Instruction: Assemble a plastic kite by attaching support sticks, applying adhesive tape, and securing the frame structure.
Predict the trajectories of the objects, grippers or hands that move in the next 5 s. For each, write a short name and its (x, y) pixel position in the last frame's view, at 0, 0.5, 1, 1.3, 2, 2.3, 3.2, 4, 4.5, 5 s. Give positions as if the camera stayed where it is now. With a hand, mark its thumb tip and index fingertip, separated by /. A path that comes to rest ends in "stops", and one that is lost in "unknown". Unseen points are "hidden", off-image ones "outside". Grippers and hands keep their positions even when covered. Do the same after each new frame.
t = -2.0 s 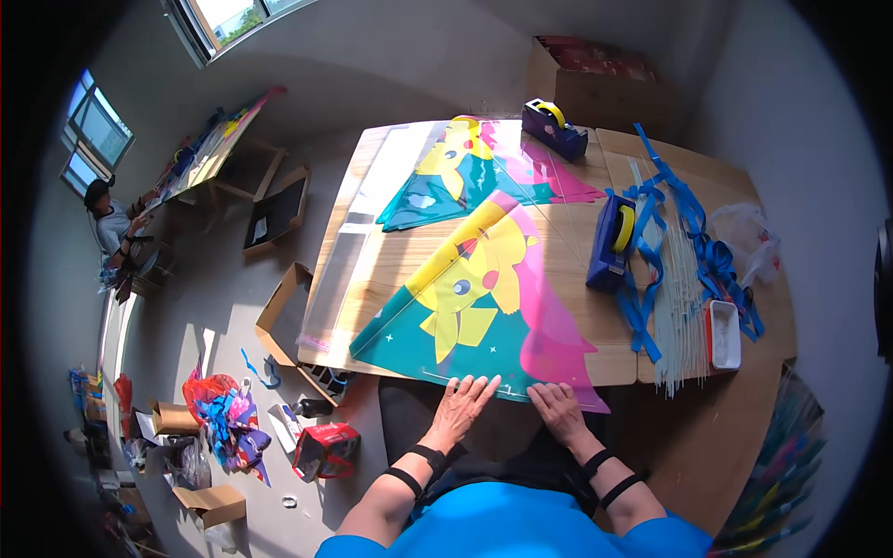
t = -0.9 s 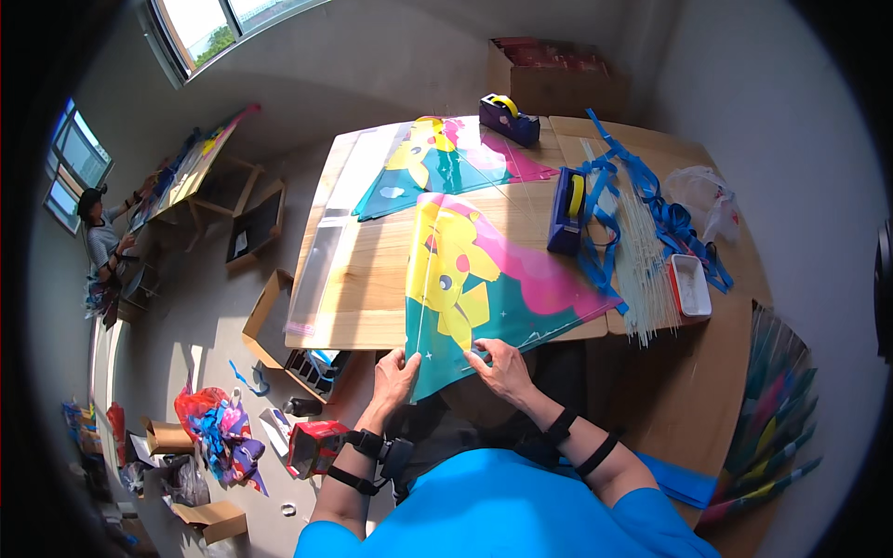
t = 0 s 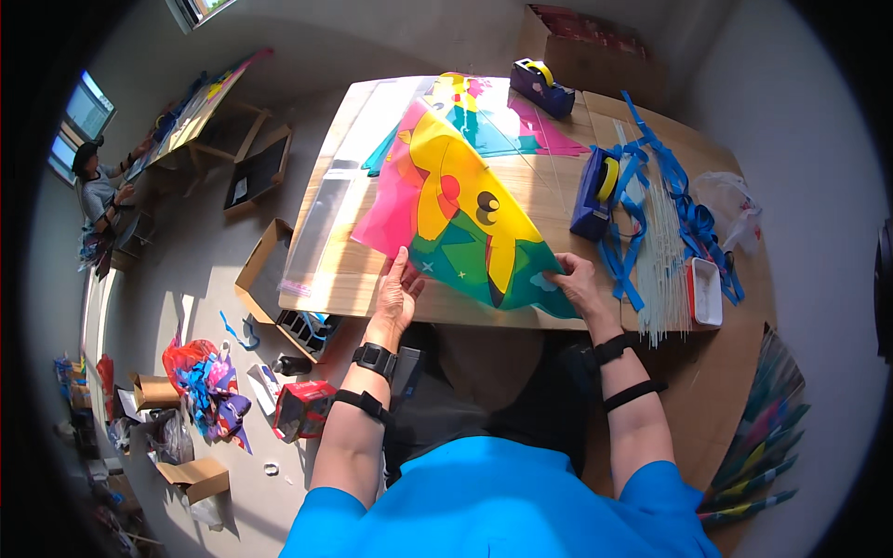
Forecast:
pink, teal and yellow cartoon kite sheet: (458, 223) (482, 215) (476, 229) (471, 245) (458, 254) (440, 249) (464, 242) (477, 244) stops
left hand: (400, 251)/(395, 251) (408, 226)/(404, 219) (418, 258)/(414, 224) (436, 310)/(427, 276) (464, 346)/(466, 307) (465, 346)/(467, 307) (464, 348)/(468, 306) (453, 344)/(461, 300) (447, 351)/(452, 301) (454, 352)/(456, 299)
right hand: (543, 273)/(545, 262) (567, 247)/(566, 251) (543, 272)/(546, 249) (492, 333)/(496, 307) (542, 256)/(535, 270) (528, 248)/(527, 256) (541, 211)/(549, 200) (508, 305)/(518, 277) (657, 289)/(658, 292) (668, 279)/(671, 281)

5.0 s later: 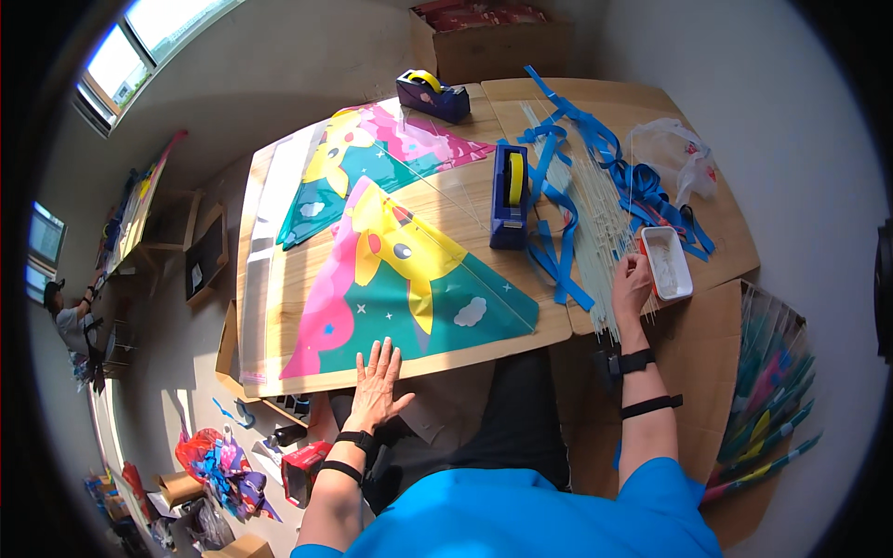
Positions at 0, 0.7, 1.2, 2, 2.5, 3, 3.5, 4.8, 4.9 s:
thin white stick with connector: (614, 230) (402, 361) (379, 353) (428, 344) (391, 346) (399, 354) stops
left hand: (413, 397)/(398, 348) (450, 394)/(451, 378) (388, 372)/(393, 363) (404, 382)/(396, 356) (384, 380)/(375, 360) (396, 363)/(387, 342) (399, 363)/(391, 342) unknown
right hand: (621, 261)/(624, 261) (469, 386)/(468, 382) (429, 358)/(427, 353) (465, 335)/(463, 333) (424, 340)/(422, 338) stops

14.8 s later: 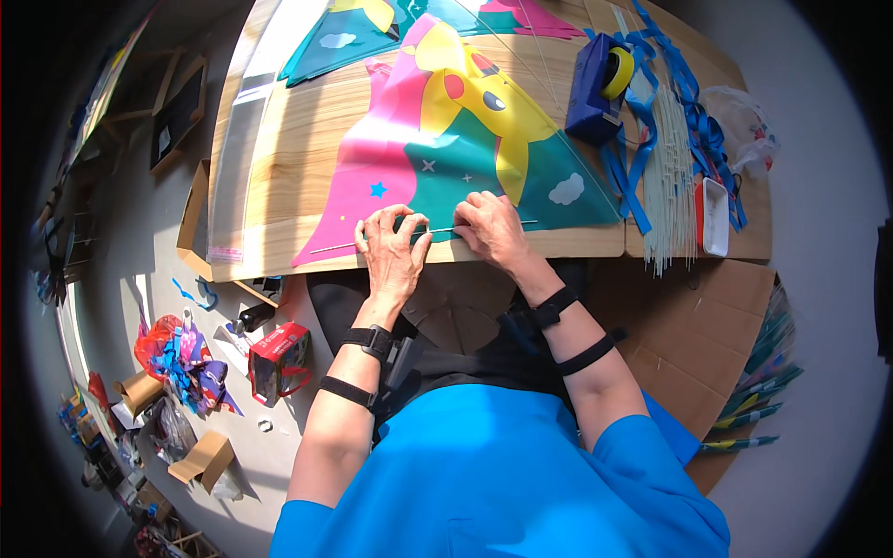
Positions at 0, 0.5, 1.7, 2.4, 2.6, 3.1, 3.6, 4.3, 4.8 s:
thin white stick with connector: hidden hidden (599, 42) (600, 235) (598, 233) (595, 227) (592, 229) (609, 243) (596, 257)
strip of clear adhesive tape: hidden hidden hidden hidden hidden hidden (591, 114) (584, 302) (582, 309)
left hand: (429, 238)/(424, 224) (428, 241)/(421, 220) (433, 245)/(419, 204) (560, 317)/(555, 307) (554, 320)/(550, 310) (548, 312)/(545, 315) (545, 312)/(543, 316) (566, 299)/(565, 303) (557, 307)/(556, 311)

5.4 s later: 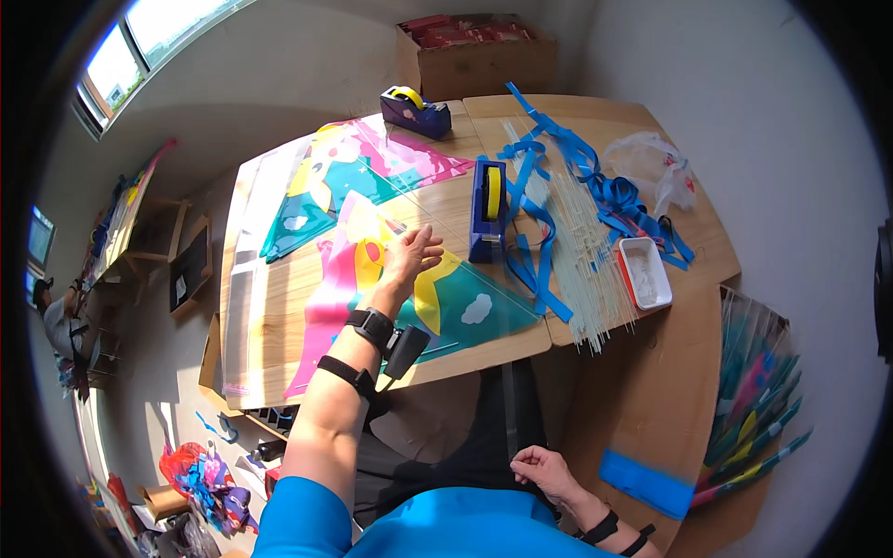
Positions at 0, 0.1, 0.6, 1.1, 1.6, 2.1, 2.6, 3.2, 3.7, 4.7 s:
strip of clear adhesive tape: (509, 384) (506, 383) (495, 367) (495, 371) (385, 438) (419, 465) (427, 459) (384, 408) (382, 382) (381, 372)
left hand: (436, 231)/(441, 239) (456, 237)/(455, 246) (495, 247)/(496, 254) (476, 237)/(473, 241) (267, 423)/(266, 422) (335, 463)/(332, 465) (336, 462)/(336, 459) (285, 430)/(287, 427) (283, 399)/(286, 398) (287, 390)/(290, 389)
right hand: (513, 465)/(513, 462) (507, 468)/(507, 466) (493, 470)/(495, 470) (505, 465)/(507, 461) (502, 440)/(503, 437) (533, 448)/(535, 444) (539, 441)/(541, 437) (510, 367)/(512, 365) (498, 342)/(504, 328) (493, 333)/(497, 319)

